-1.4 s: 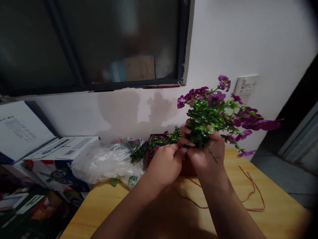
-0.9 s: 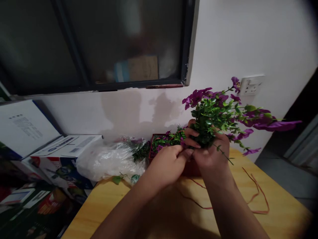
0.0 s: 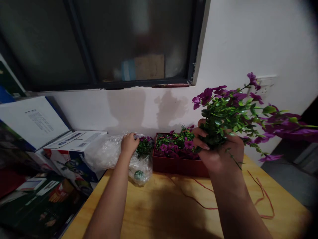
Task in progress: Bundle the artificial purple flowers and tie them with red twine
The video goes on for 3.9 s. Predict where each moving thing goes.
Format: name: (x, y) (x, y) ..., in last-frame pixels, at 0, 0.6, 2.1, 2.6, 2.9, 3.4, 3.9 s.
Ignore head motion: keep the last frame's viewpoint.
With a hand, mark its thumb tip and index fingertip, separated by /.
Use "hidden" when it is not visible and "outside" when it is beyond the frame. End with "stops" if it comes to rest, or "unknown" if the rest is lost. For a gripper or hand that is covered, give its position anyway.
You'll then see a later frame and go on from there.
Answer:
small bunch of purple artificial flowers: (144, 146) (148, 145) hidden hidden (145, 144) (143, 136) (139, 132)
left hand: (138, 138)/(136, 135) (148, 145)/(143, 145) unknown
right hand: (224, 132)/(222, 129) (220, 132)/(218, 125) (221, 132)/(217, 125) (220, 133)/(216, 124) (219, 134)/(217, 124) (222, 133)/(222, 130) (222, 132)/(220, 128)

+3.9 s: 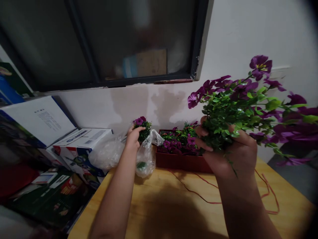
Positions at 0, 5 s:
large bunch of purple artificial flowers: (234, 112) (210, 123)
small bunch of purple artificial flowers: (142, 129) (166, 121)
left hand: (147, 128)/(143, 124) (167, 136)/(174, 131)
right hand: (226, 128)/(224, 124) (208, 123)/(206, 119)

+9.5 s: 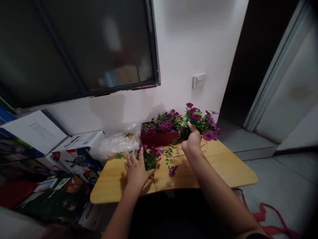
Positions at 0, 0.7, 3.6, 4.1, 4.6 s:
large bunch of purple artificial flowers: (192, 126) (187, 147) hidden (186, 122) (188, 126)
small bunch of purple artificial flowers: (151, 157) (156, 165) (144, 156) (144, 157) (146, 159)
left hand: (154, 168)/(143, 149) (151, 144)/(153, 149) (141, 166)/(133, 158) stops

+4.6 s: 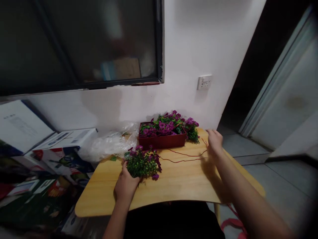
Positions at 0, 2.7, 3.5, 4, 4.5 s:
small bunch of purple artificial flowers: (143, 163) (169, 140) stops
left hand: (137, 174)/(127, 162) (163, 154)/(162, 153) (163, 161)/(163, 166) (163, 163)/(164, 165) (162, 164)/(168, 167)

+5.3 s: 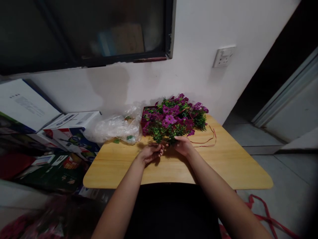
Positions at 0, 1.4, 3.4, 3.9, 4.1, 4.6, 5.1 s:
right hand: (174, 138)/(170, 135) (167, 138)/(165, 136) (174, 132)/(170, 133) unknown

